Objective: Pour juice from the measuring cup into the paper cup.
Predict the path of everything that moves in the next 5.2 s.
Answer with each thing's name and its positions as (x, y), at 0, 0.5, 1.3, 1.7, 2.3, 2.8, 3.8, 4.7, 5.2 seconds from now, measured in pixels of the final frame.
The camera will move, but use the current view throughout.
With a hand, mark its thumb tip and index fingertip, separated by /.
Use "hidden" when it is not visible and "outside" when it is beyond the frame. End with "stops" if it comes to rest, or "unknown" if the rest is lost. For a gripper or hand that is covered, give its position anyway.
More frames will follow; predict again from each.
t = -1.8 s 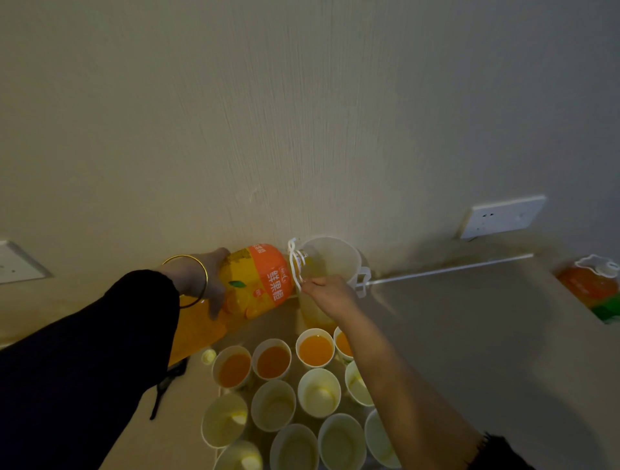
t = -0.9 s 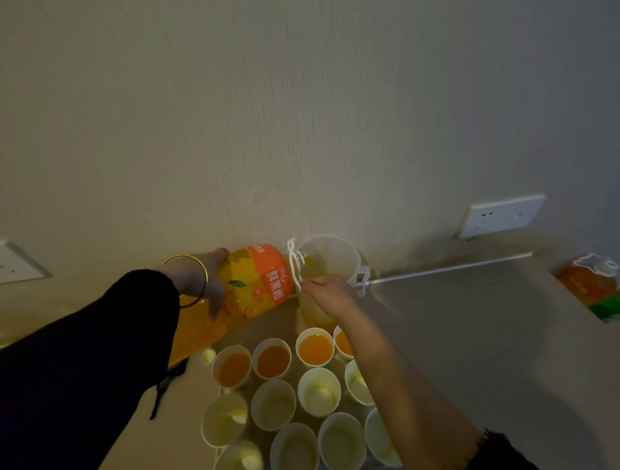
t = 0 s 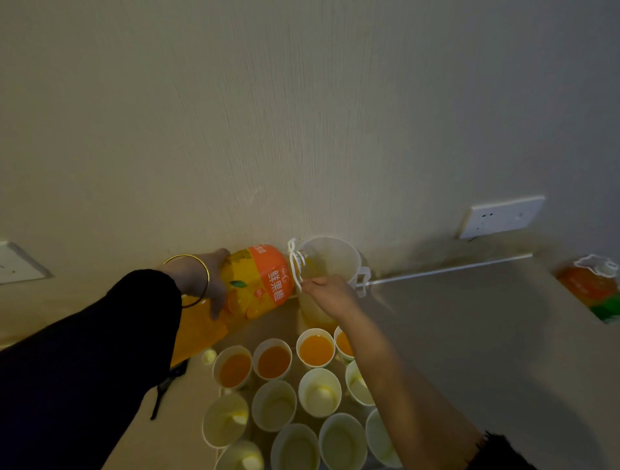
large orange juice bottle: (232, 296) (232, 300) (234, 283) (237, 256) (246, 283) stops
translucent plastic measuring cup: (327, 270) (327, 270) (327, 270) (327, 270) (327, 270) (327, 270) (327, 270) (325, 284) (346, 263)
left hand: (217, 319)/(227, 260) (220, 321)/(227, 260) (231, 303)/(228, 238) (237, 277)/(214, 208) (215, 289)/(196, 271) (138, 273)/(193, 277) (168, 321)/(193, 325) (176, 352)/(202, 352) (172, 355)/(199, 355)
right hand: (300, 280)/(299, 287) (298, 279)/(299, 282) (322, 236)/(324, 236) (253, 142)/(253, 166) (200, 211)/(207, 224) (195, 222)/(209, 236) (369, 234)/(368, 264) (354, 263)/(354, 279) (378, 243)/(379, 266)

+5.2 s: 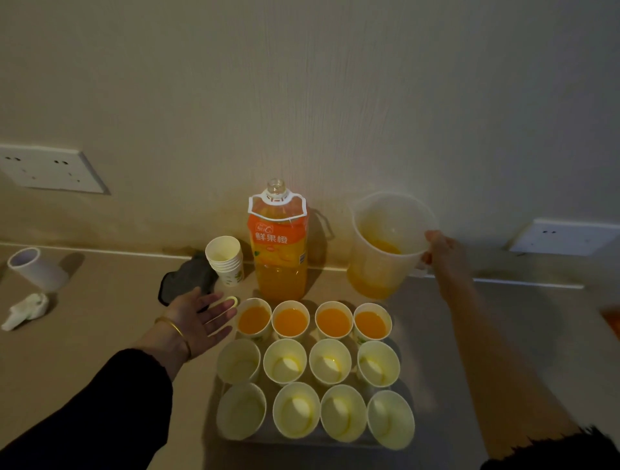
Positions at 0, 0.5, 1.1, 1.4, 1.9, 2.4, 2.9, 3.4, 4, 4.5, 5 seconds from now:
translucent plastic measuring cup: (387, 244) (399, 253) (311, 283) (295, 291) (293, 301) (283, 306) (284, 308) (281, 311) stops
left hand: (204, 290)/(228, 296) (199, 297)/(216, 303) (188, 320)/(208, 330) (183, 321)/(206, 331) (179, 324)/(209, 337) (183, 326)/(213, 344) (191, 325)/(218, 345) (195, 325)/(220, 349) (191, 329)/(214, 356) (192, 325)/(220, 351) (193, 328)/(212, 358)
right hand: (427, 231)/(421, 255) (455, 216)/(446, 231) (347, 242)/(364, 263) (315, 247)/(350, 266) (303, 261)/(328, 277) (286, 273)/(317, 283) (278, 274)/(312, 285) (274, 277)/(303, 284) (272, 276)/(303, 284) stops

